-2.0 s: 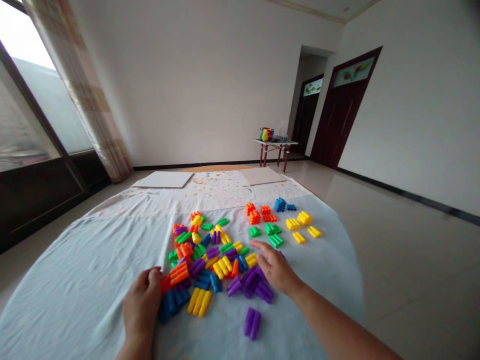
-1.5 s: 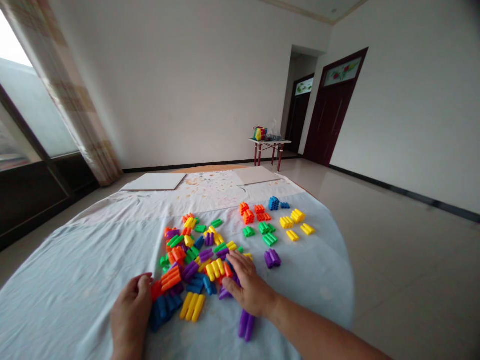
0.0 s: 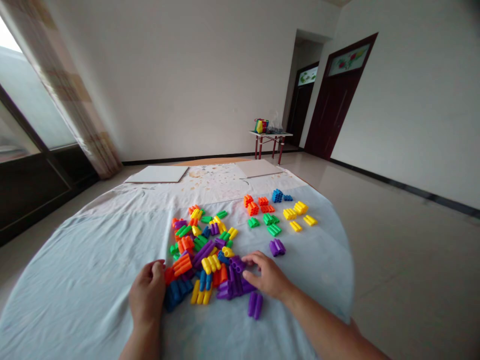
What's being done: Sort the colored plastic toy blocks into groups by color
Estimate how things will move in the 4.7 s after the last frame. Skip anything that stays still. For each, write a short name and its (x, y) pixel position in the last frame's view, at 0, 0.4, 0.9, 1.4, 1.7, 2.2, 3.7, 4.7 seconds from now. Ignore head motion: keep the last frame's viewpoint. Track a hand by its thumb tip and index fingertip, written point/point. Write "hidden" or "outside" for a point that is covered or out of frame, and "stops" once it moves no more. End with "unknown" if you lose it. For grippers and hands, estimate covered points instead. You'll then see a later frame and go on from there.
purple two-tube block: (277, 247) (277, 247) (277, 247) (277, 247) (276, 250) (275, 247) (290, 243) (290, 243)
purple three-tube block: (237, 266) (240, 256) (235, 266) (246, 266) (249, 267) (249, 267) (264, 252) (276, 253)
right hand: (246, 273)/(241, 262) (248, 257)/(242, 254) (235, 271)/(232, 258) (252, 274)/(238, 256) (274, 258)/(263, 242) (280, 258)/(264, 240) (264, 261)/(252, 246) (236, 326)/(223, 288)

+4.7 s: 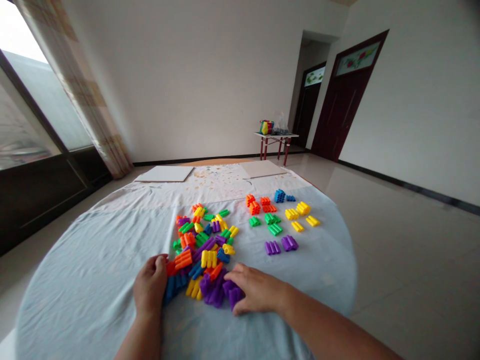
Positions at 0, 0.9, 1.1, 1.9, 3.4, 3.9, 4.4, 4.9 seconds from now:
purple two-tube block: hidden (227, 269) (238, 259) (241, 270) hidden (233, 299) (254, 285) (274, 268)
purple two-tube block: hidden (232, 289) (232, 289) (232, 289) (224, 301) (231, 293) (237, 285) (237, 285)
right hand: (233, 320)/(222, 283) (228, 280)/(222, 269) (238, 268)/(230, 258) (243, 279)/(236, 260) (228, 312)/(216, 292) (233, 303)/(230, 283) (246, 301)/(241, 273) (273, 278)/(264, 257)

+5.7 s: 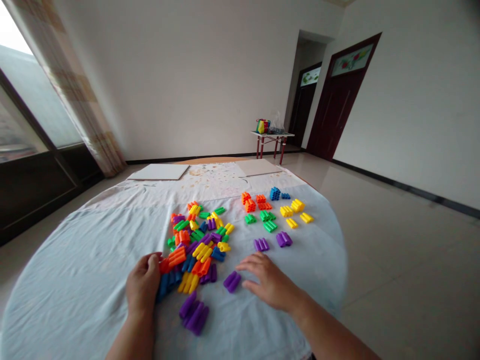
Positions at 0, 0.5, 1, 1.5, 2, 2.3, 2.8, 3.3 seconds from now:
purple two-tube block: (233, 281) (234, 285) (242, 287) (267, 263) (266, 263) (265, 261) (261, 259) (265, 263)
right hand: (246, 284)/(236, 269) (234, 300)/(227, 280) (247, 299)/(233, 278) (281, 263)/(264, 251) (271, 269)/(262, 258) (268, 265)/(259, 253) (256, 259)/(254, 248) (252, 267)/(246, 255)

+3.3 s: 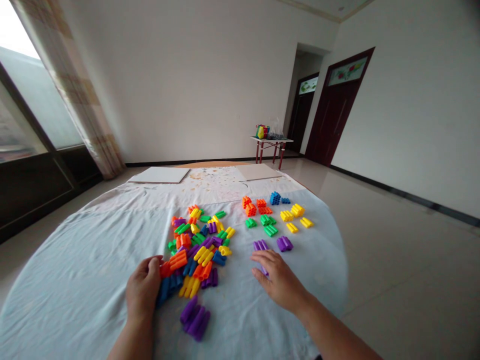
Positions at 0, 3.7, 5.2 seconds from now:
purple two-tube block: (199, 322) (286, 237) hidden
purple two-tube block: (210, 278) (210, 278) (266, 239)
right hand: (253, 270)/(248, 259) (272, 253)/(266, 238) (269, 249)/(266, 238)

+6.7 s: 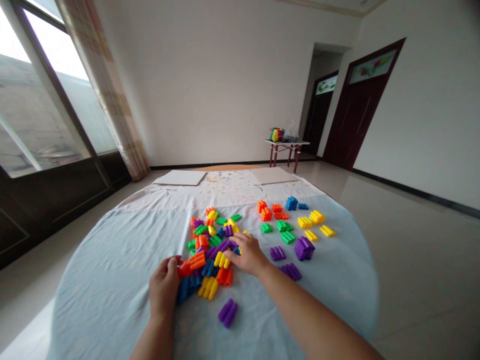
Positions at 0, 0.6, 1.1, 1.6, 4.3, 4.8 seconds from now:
yellow three-tube block: (223, 260) (230, 289) (229, 292) (234, 293) (305, 217) (304, 220)
orange two-tube block: (225, 276) (236, 307) (245, 305) stops
right hand: (225, 254)/(228, 241) (231, 303)/(226, 276) (232, 303)/(225, 293) (242, 280)/(236, 277) (304, 212)/(302, 205) (228, 276)/(221, 263)

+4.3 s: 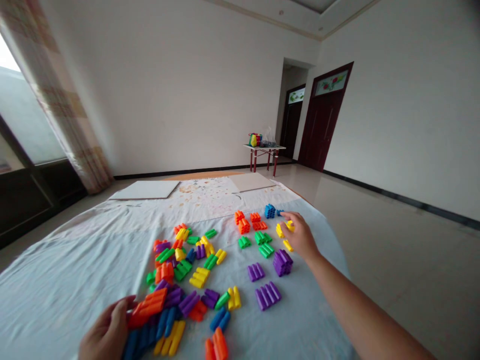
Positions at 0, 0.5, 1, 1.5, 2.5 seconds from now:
orange long tube block: (149, 308) (149, 308) (153, 307) (195, 302) (171, 299)
yellow two-tube block: (169, 338) (169, 338) (169, 338) (201, 332) (206, 333)
blue tube block: (143, 338) (143, 338) (149, 341) (184, 354) outside
right hand: (282, 224)/(280, 216) (196, 318)/(188, 302) (210, 316)/(199, 304) (217, 288)/(207, 279) (208, 311)/(191, 297)

